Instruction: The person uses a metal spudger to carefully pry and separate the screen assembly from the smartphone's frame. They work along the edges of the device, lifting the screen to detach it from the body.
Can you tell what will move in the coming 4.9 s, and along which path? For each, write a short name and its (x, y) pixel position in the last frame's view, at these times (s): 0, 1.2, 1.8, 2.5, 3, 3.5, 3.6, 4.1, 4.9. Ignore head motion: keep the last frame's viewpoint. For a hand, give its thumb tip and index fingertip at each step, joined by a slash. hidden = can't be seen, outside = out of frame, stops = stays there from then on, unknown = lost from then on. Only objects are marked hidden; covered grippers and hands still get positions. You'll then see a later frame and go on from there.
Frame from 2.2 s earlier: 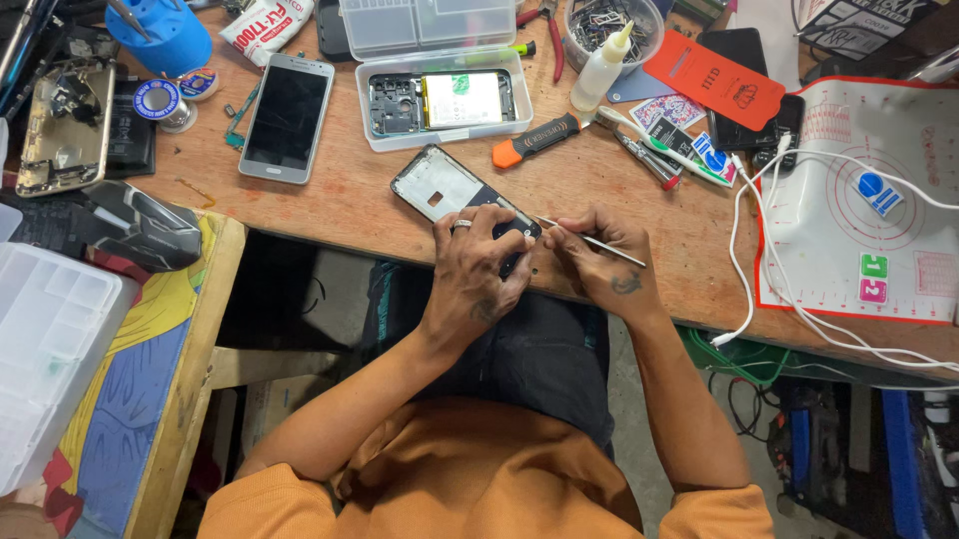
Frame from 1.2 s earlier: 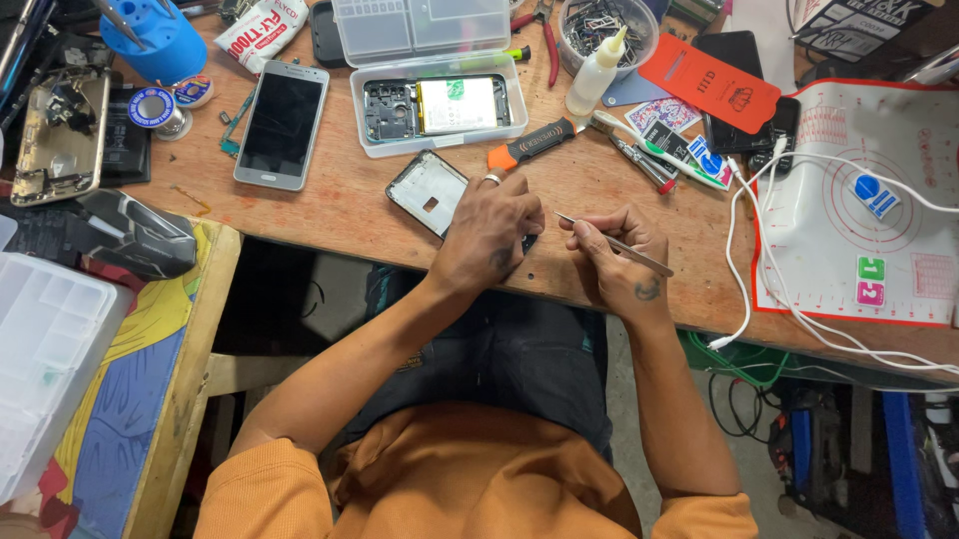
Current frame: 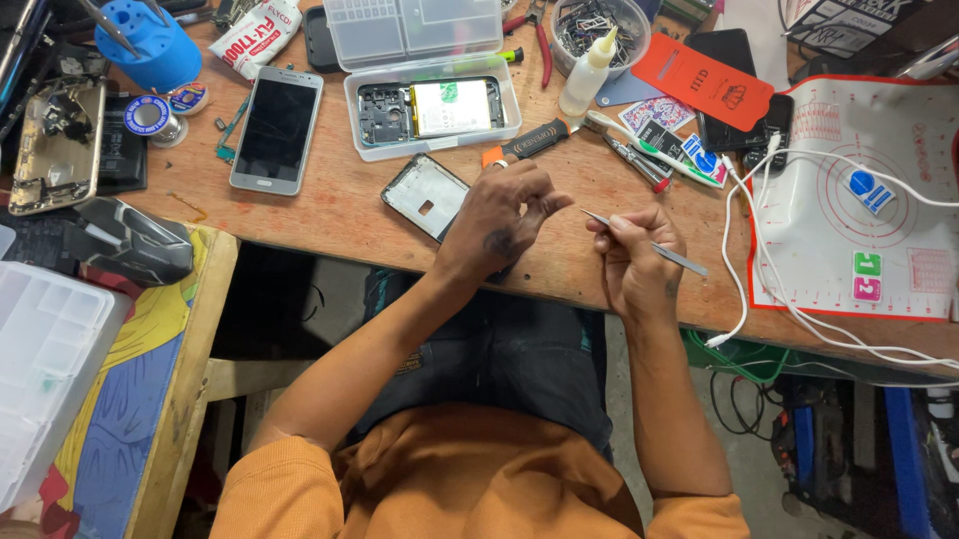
thin metal spudger: (644, 243) (564, 298) (562, 298) (560, 298) (561, 293) (563, 281) (567, 280) (584, 281) (568, 295)
left hand: (567, 199)/(546, 202) (517, 279)/(503, 251) stops
right hand: (620, 218)/(627, 219) (542, 276)/(555, 276) (540, 276)/(553, 280) (540, 273)/(554, 277) (535, 268)/(549, 272) (537, 264)/(550, 267) (541, 263)/(549, 265) (566, 270)/(579, 275) (543, 272)/(555, 274)

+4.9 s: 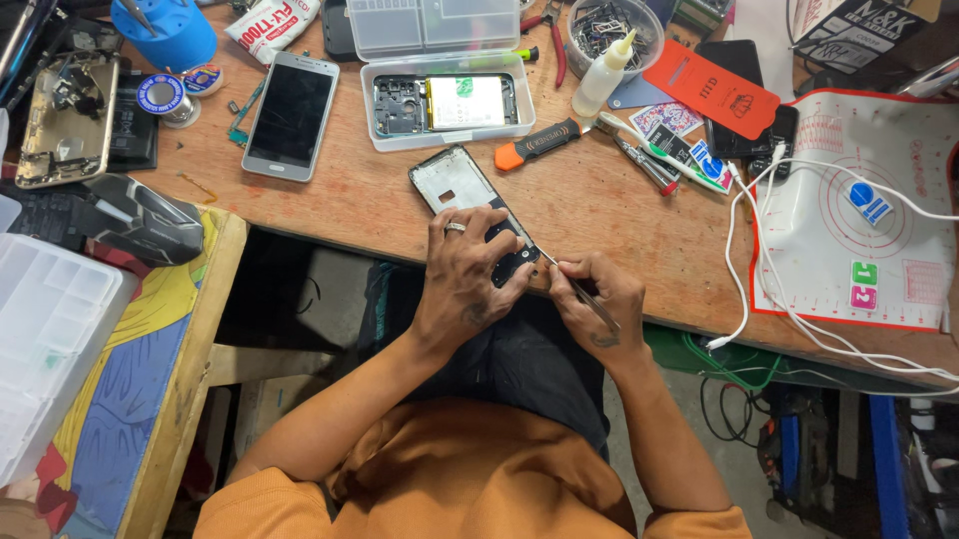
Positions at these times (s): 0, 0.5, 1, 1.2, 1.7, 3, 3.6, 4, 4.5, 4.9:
thin metal spudger: (578, 290) (570, 279) (558, 265) (553, 254) (586, 244) (651, 253) (650, 250) (589, 264) (556, 273) (558, 275)
left hand: (532, 271)/(515, 249) (530, 270)/(517, 248) (526, 271)/(513, 251) (526, 269)/(515, 250) (512, 245)/(512, 239) (589, 218)/(586, 200) (582, 188)/(565, 192) (513, 241)/(501, 207) (514, 254)/(500, 230) (515, 255)/(500, 232)
right hand: (554, 267)/(566, 270) (546, 258)/(558, 261) (534, 246)/(547, 252) (529, 238)/(542, 240) (558, 227)/(566, 228) (637, 236)/(647, 236) (637, 230)/(645, 229) (568, 244)/(574, 243) (538, 253)/(550, 251) (538, 254)/(550, 254)

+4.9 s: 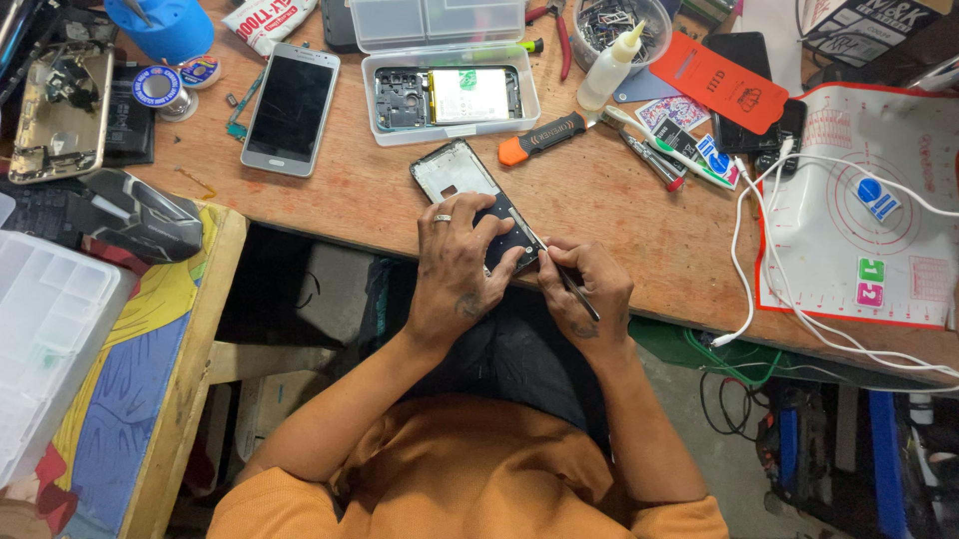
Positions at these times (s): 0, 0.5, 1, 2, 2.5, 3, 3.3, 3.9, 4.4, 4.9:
thin metal spudger: (563, 274) (565, 273) (565, 274) (559, 270) (561, 272) (559, 273) (550, 262) (570, 242) (590, 255) (578, 260)
left hand: (521, 254)/(505, 230) (520, 253)/(505, 230) (520, 255)/(505, 232) (522, 257)/(507, 232) (518, 256)/(503, 234) (520, 256)/(506, 230) (519, 256)/(506, 230) (518, 255)/(506, 227) (517, 225)/(515, 204) (523, 204)/(517, 207)
right hand: (543, 253)/(556, 253) (545, 250)/(558, 253) (545, 251)/(558, 254) (539, 246)/(551, 253) (543, 251)/(556, 256) (541, 249)/(552, 255) (533, 241)/(544, 243) (544, 226)/(549, 225) (564, 237)/(568, 237) (551, 243)/(558, 242)

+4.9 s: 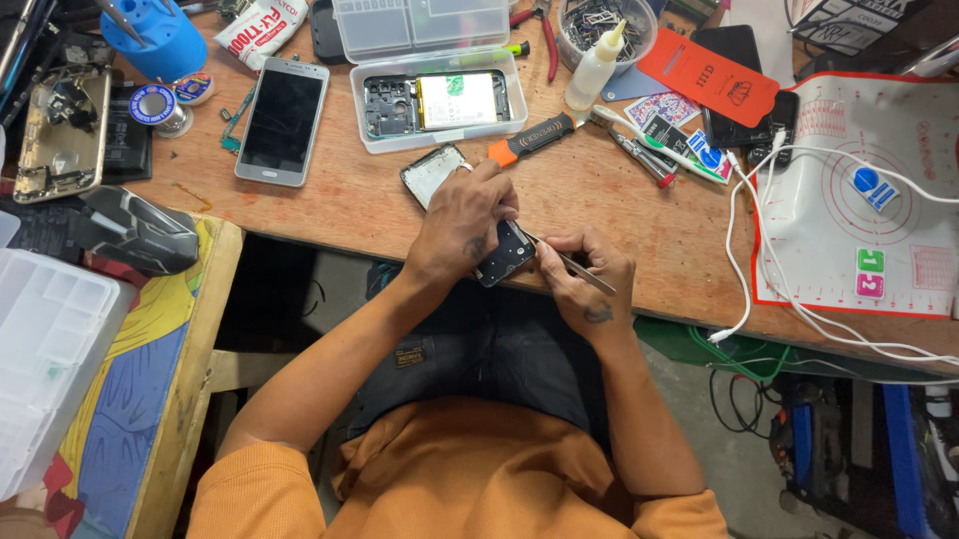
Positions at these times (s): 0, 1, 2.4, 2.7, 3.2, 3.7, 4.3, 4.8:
thin metal spudger: (569, 260) (572, 261) (563, 271) (556, 270) (555, 269) (552, 268) (539, 247) (540, 238)
left hand: (513, 207)/(507, 210) (507, 174)/(490, 179) (514, 253)/(502, 226) (513, 255)/(499, 233) stops
right hand: (542, 245)/(549, 243) (549, 241)/(555, 238) (538, 253)/(543, 243) (533, 250)/(541, 242) (532, 248)/(540, 243) (531, 247)/(539, 243) (517, 228)/(524, 222) (516, 222)/(518, 214)

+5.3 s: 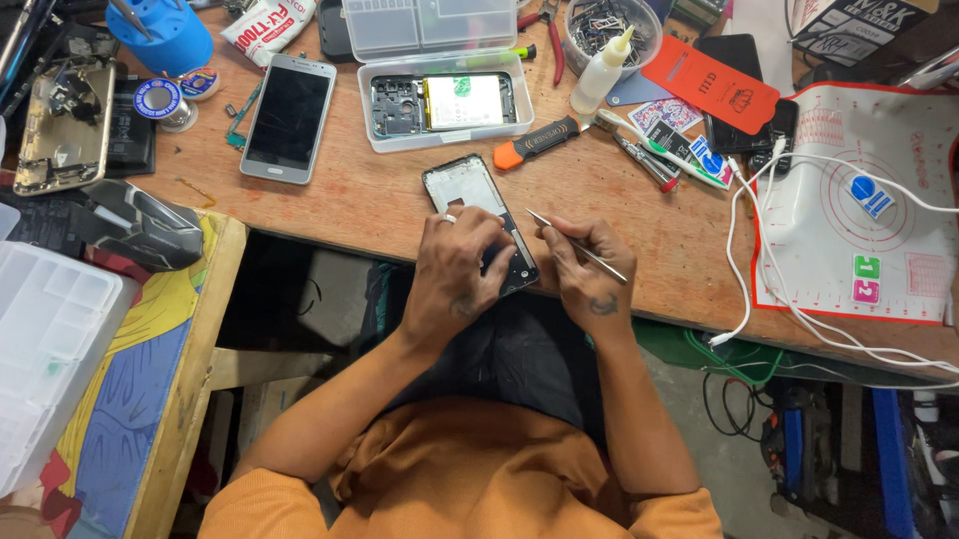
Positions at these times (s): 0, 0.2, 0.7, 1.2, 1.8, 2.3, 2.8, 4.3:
thin metal spudger: (577, 246) (589, 257) (563, 272) (557, 279) (540, 270) (572, 261) (586, 259) (549, 274)
left hand: (514, 251)/(506, 243) (517, 234)/(515, 215) (501, 210)/(497, 208) (486, 187)/(480, 194) (505, 231)/(501, 221) (514, 231)/(519, 208) (512, 218)/(518, 221) (507, 234)/(509, 197)
right hand: (552, 232)/(552, 226) (562, 244)/(565, 238) (537, 255)/(545, 247) (534, 255)/(542, 253) (527, 249)/(530, 244) (548, 243)/(551, 234) (560, 243)/(560, 237) (530, 253)/(539, 246)

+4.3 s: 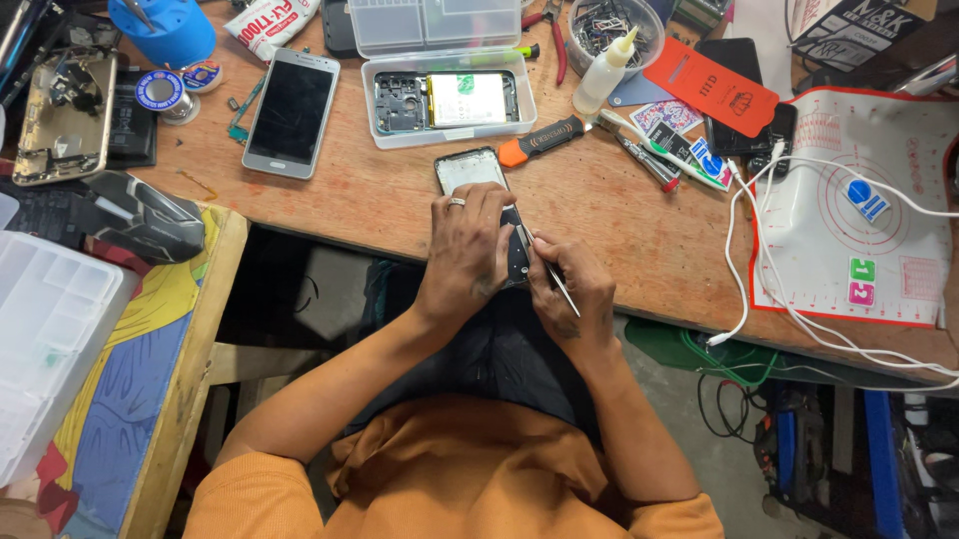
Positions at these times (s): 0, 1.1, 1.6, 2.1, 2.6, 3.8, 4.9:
thin metal spudger: (551, 273) (539, 264) (543, 278) (538, 255) (584, 238) (573, 254) (539, 254)
left hand: (510, 232)/(512, 196) (509, 233)/(507, 194) (506, 236)/(505, 194) (506, 235)/(505, 194) (510, 224)/(510, 198) (508, 192)/(509, 192) (498, 211)/(505, 186)
right hand: (532, 252)/(541, 245) (525, 244)/(529, 239) (528, 253)/(533, 253) (522, 237)/(528, 232) (554, 221)/(556, 219) (543, 239)/(545, 232) (524, 233)/(527, 225)

